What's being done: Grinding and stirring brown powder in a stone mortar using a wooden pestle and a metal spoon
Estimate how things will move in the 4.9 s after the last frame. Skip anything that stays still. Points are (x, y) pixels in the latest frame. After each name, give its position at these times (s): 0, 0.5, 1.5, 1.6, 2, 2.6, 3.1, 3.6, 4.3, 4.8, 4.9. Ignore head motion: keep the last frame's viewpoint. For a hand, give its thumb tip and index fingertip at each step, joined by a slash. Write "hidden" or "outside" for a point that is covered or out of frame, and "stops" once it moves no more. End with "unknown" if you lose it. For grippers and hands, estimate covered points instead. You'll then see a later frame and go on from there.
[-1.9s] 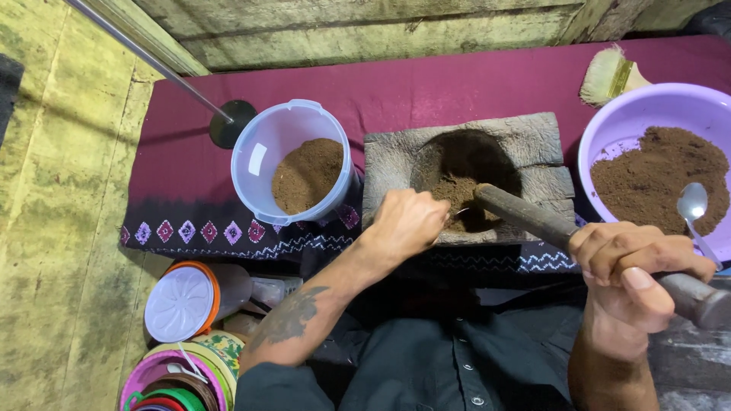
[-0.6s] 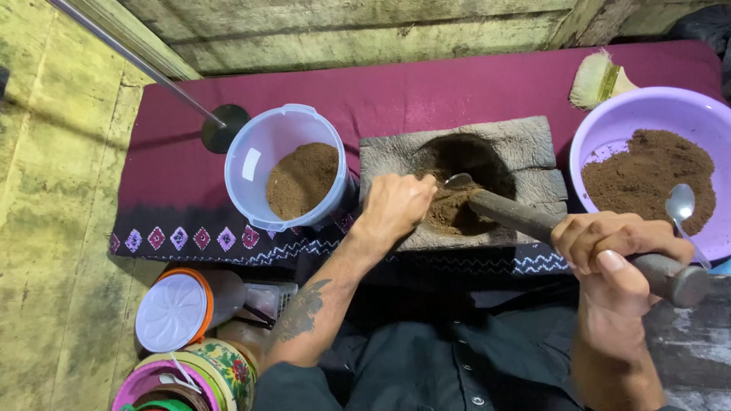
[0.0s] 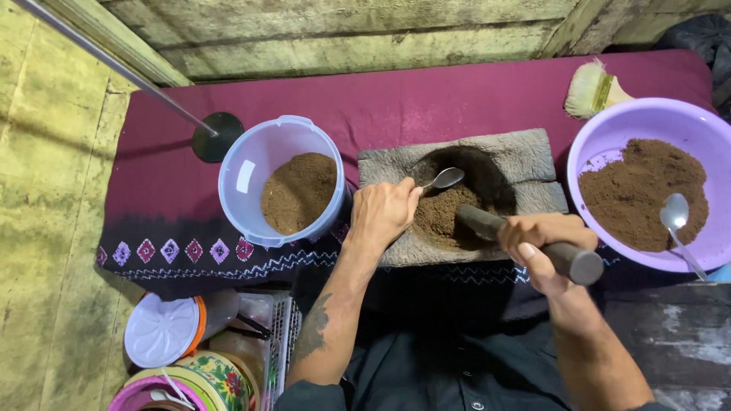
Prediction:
wooden pestle: (525, 240) (559, 250) (484, 256) (509, 263) (597, 276) (606, 269) (603, 259) (597, 263) (596, 256) (529, 243) (524, 238)
metal spoon: (429, 185) (427, 184) (427, 185) (427, 177) (438, 193) (449, 216) (416, 185) (436, 194) (437, 186) (426, 183) (423, 181)
left hand: (418, 190)/(405, 196) (418, 187)/(403, 194) (415, 186)/(405, 196) (416, 184)/(402, 192) (415, 188)/(416, 199) (439, 212)/(426, 222) (400, 193)/(399, 205) (418, 205)/(417, 212) (417, 191)/(411, 196) (417, 185)/(401, 192) (416, 185)/(400, 193)
right hand: (510, 240)/(522, 265) (554, 252)/(566, 269) (474, 270)/(489, 289) (506, 275)/(526, 292) (614, 306)/(618, 319) (626, 297)/(623, 305) (620, 284)/(621, 301) (611, 286)/(616, 301) (605, 276)/(618, 286) (519, 247)/(533, 265) (521, 247)/(530, 263)

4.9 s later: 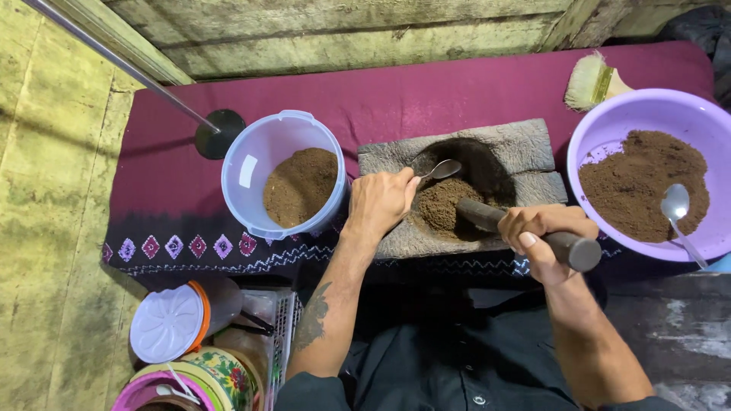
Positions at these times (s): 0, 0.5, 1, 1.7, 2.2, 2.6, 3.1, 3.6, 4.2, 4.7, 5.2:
wooden pestle: (524, 229) (510, 240) (543, 259) (615, 280) (631, 281) (615, 270) (609, 273) (608, 272) (605, 264) (522, 227) (585, 246)
metal spoon: (426, 177) (427, 177) (431, 177) (439, 184) (452, 218) (436, 193) (428, 177) (449, 211) (451, 199) (428, 178) (429, 178)
left hand: (419, 180)/(403, 189) (418, 180)/(404, 187) (422, 179)/(407, 187) (421, 184)/(416, 189) (440, 213)/(430, 217) (418, 185)/(411, 197) (424, 200)/(407, 206) (436, 200)/(425, 217) (437, 192)/(429, 200) (421, 182)/(408, 187) (420, 183)/(406, 190)
right hand: (521, 238)/(531, 254) (521, 245)/(528, 250) (532, 268)/(553, 285) (639, 323)/(631, 326) (657, 315)/(651, 326) (633, 294)/(635, 308) (623, 296)/(628, 314) (620, 295)/(626, 309) (610, 278)/(626, 299) (510, 222)/(521, 248) (563, 239)/(572, 274)

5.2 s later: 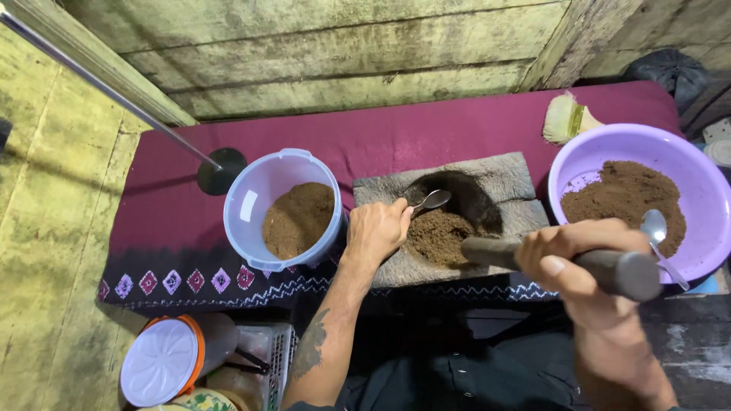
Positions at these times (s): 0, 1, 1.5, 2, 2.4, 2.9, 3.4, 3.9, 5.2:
wooden pestle: (555, 261) (469, 272) (573, 281) (577, 286) (577, 290) (569, 284) (568, 282) (567, 281) (553, 251)
metal spoon: (418, 205) (419, 205) (421, 204) (409, 206) (419, 226) (428, 247) (438, 246) (413, 199) (413, 211)
left hand: (410, 210)/(397, 218) (409, 209)/(397, 215) (403, 207)/(400, 219) (395, 211)/(391, 225) (410, 228)/(400, 235) (414, 246)/(408, 254) (430, 244)/(418, 251) (398, 208)/(397, 221) (405, 213)/(393, 223)
right hand: (535, 256)/(547, 288) (459, 282)/(475, 294) (594, 313)/(600, 322) (592, 312)/(600, 325) (593, 318)/(603, 328) (594, 317)/(595, 324) (597, 313)/(594, 318) (595, 310)/(592, 316) (545, 254)/(563, 270)

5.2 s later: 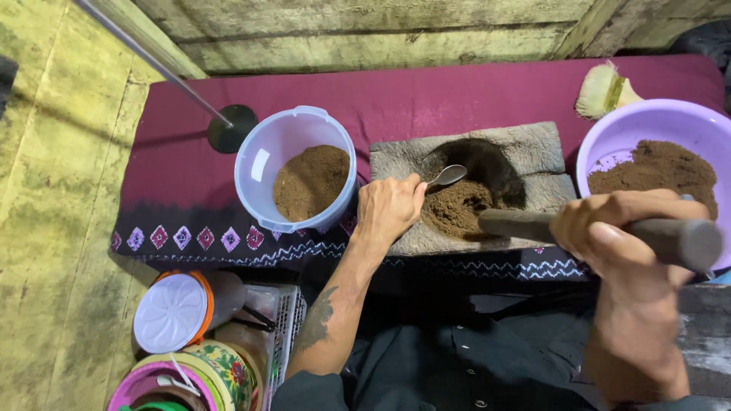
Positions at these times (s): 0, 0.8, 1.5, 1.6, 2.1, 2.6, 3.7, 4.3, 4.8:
wooden pestle: (594, 232) (553, 235) (642, 269) (640, 264) (630, 260) (626, 262) (534, 211) (580, 236) (581, 248)
metal spoon: (432, 183) (434, 180) (452, 181) (459, 193) (433, 177) (440, 200) (435, 181) stops
left hand: (424, 184)/(410, 194) (424, 184)/(409, 195) (438, 177)/(427, 191) (449, 184)/(437, 193) (426, 181)/(412, 192) (431, 200)/(422, 207) (428, 181)/(413, 189) stops
right hand: (586, 234)/(602, 253) (545, 242)/(560, 263) (664, 303)/(671, 311) (656, 296)/(659, 302) (659, 292)/(645, 297) (671, 298)/(638, 297) (519, 205)/(539, 223) (565, 238)/(570, 259) (560, 250)/(578, 271)

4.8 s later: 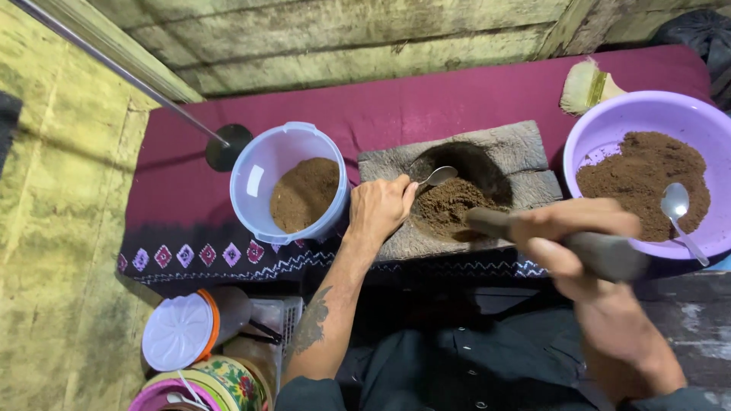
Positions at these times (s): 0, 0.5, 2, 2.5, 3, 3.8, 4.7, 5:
wooden pestle: (551, 239) (534, 218) (599, 267) (600, 263) (597, 262) (524, 220) (503, 235) (550, 239)
metal spoon: (423, 183) (423, 187) (435, 201) (426, 197) (455, 221) (427, 191) stops
left hand: (414, 185)/(399, 195) (414, 187)/(398, 197) (421, 201)/(420, 206) (419, 196)/(403, 203) (447, 220)/(435, 228) (421, 191)/(405, 200) stops
right hand: (529, 242)/(551, 261) (542, 216)/(543, 230) (635, 306)/(623, 308) (642, 299)/(630, 304) (636, 299)/(625, 305) (525, 224)/(542, 239) (490, 236)/(504, 259) (560, 254)/(570, 264)

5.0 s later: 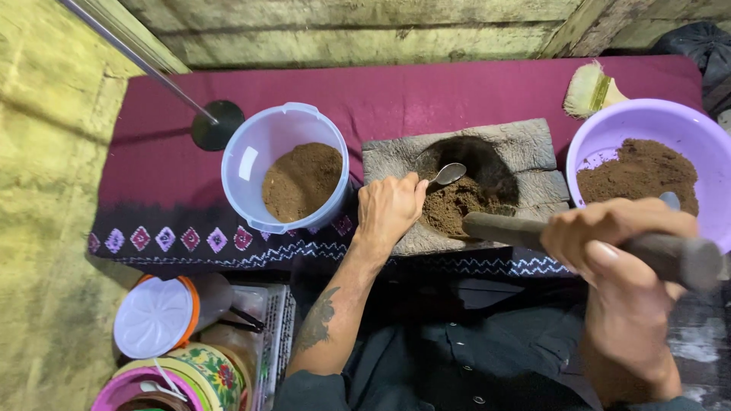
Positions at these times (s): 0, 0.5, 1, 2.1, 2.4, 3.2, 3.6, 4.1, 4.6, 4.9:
wooden pestle: (587, 243) (529, 237) (622, 266) (624, 267) (614, 266) (618, 262) (616, 266) (613, 261) (608, 251) (598, 227)
metal spoon: (433, 180) (428, 174) (449, 196) (430, 199) (437, 187) (440, 189) (453, 188) (448, 223) (444, 195) (420, 169)
left hand: (426, 182)/(407, 195) (422, 179)/(406, 193) (432, 191)/(430, 199) (427, 196)/(407, 202) (433, 190)/(417, 198) (426, 183)/(416, 199) (446, 181)/(432, 192) (435, 217)/(424, 221) (434, 184)/(418, 196) (416, 172)/(400, 184)
right hand: (602, 260)/(603, 270) (536, 245)/(542, 255) (666, 312)/(661, 310) (661, 300)/(646, 307) (648, 295)/(635, 301) (651, 291)/(637, 299) (642, 296)/(631, 302) (642, 287)/(629, 295) (621, 269)/(623, 280) (591, 234)/(616, 247)

